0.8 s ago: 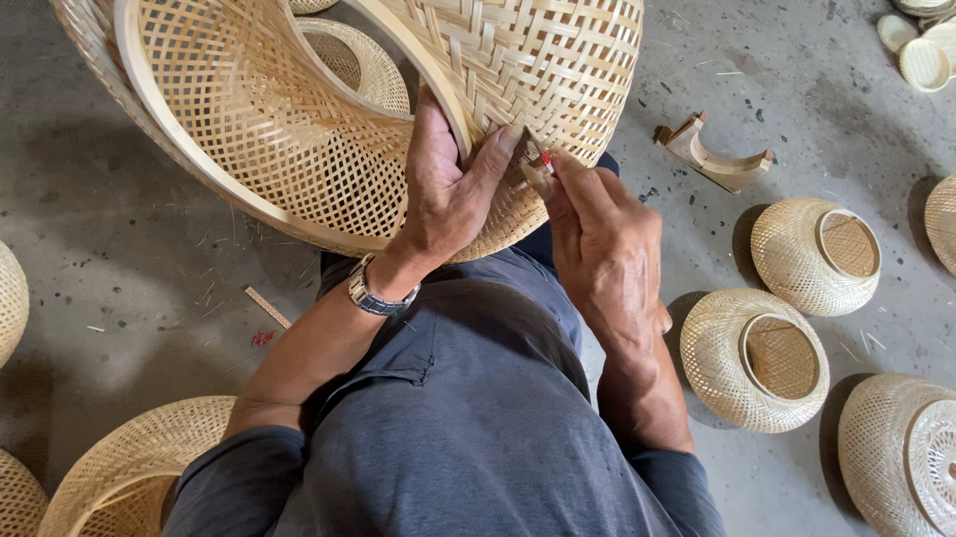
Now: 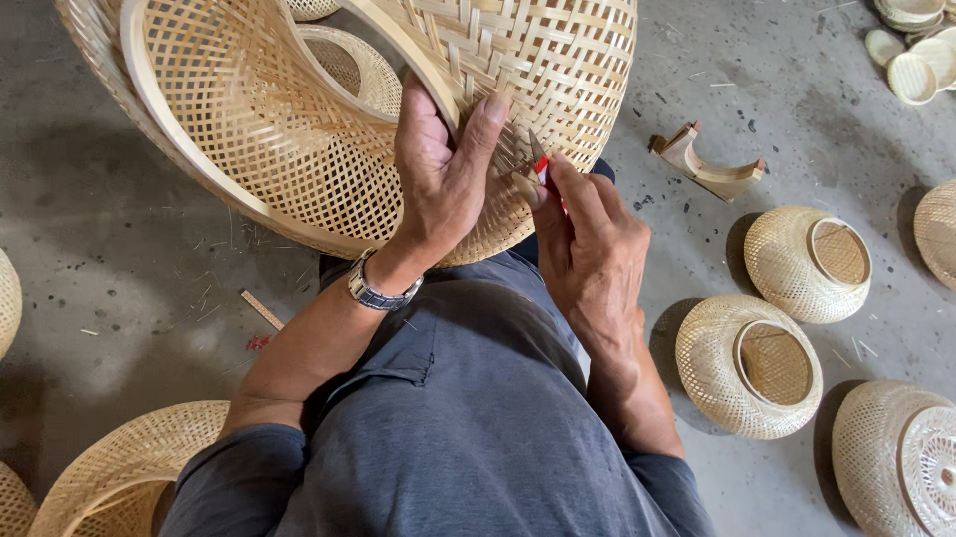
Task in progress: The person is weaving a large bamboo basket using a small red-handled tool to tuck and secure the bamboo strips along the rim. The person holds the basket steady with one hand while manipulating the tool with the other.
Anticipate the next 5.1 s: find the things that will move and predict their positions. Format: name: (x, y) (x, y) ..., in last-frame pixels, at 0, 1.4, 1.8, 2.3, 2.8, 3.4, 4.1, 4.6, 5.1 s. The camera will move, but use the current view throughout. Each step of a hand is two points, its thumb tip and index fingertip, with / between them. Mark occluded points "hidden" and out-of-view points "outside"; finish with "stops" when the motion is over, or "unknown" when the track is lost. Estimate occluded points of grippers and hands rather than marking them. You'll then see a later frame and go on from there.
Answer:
small red-handled tool: (541, 166) (552, 179) (551, 172) (541, 173) (555, 180) (544, 162) (543, 167) (546, 156) (549, 150)
left hand: (492, 111)/(477, 77) (516, 133)/(502, 85) (519, 138)/(498, 82) (501, 122)/(492, 89) (499, 120)/(497, 78) (505, 122)/(494, 85) (489, 102)/(485, 85) (499, 107)/(494, 94) (502, 110)/(493, 78)
right hand: (533, 189)/(553, 157) (547, 197)/(560, 175) (545, 186)/(556, 166) (534, 194)/(550, 164) (539, 195)/(555, 171) (537, 180)/(545, 151) (532, 185)/(550, 156) (535, 179)/(551, 150) (547, 169)/(557, 141)

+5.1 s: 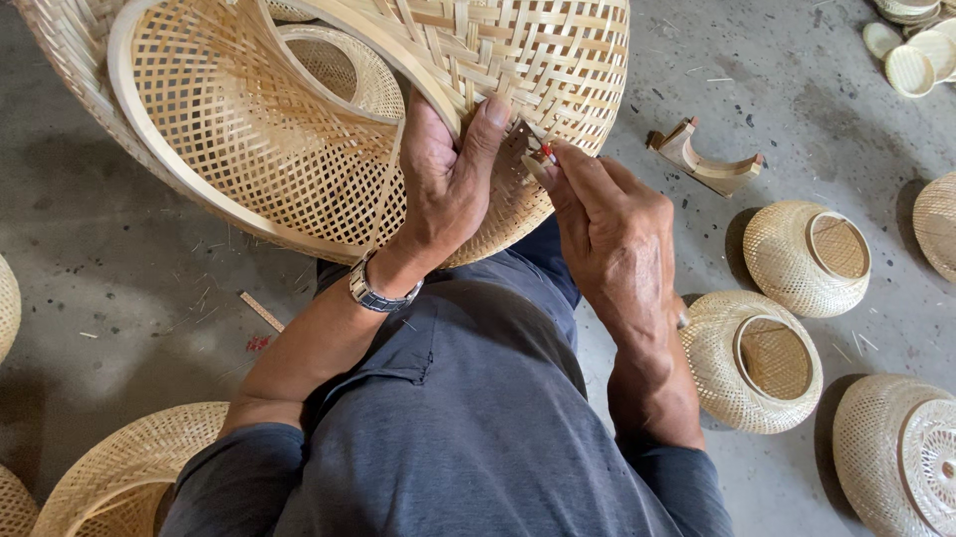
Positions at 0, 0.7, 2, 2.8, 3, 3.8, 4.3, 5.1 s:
small red-handled tool: (544, 151) (544, 176) (527, 167) (536, 170) (540, 164) (535, 168) (536, 159) (567, 185)
left hand: (497, 111)/(487, 79) (501, 118)/(479, 85) (502, 136)/(471, 95) (503, 141)/(472, 97) (504, 141)/(476, 98) (494, 144)/(464, 103) (496, 143)/(463, 98) (499, 145)/(468, 113)
right hand: (543, 169)/(552, 141) (533, 193)/(554, 160) (516, 187)/(545, 149) (534, 193)/(545, 156) (542, 186)/(545, 155) (529, 190)/(544, 156) (536, 182)/(545, 151) (524, 186)/(530, 138)

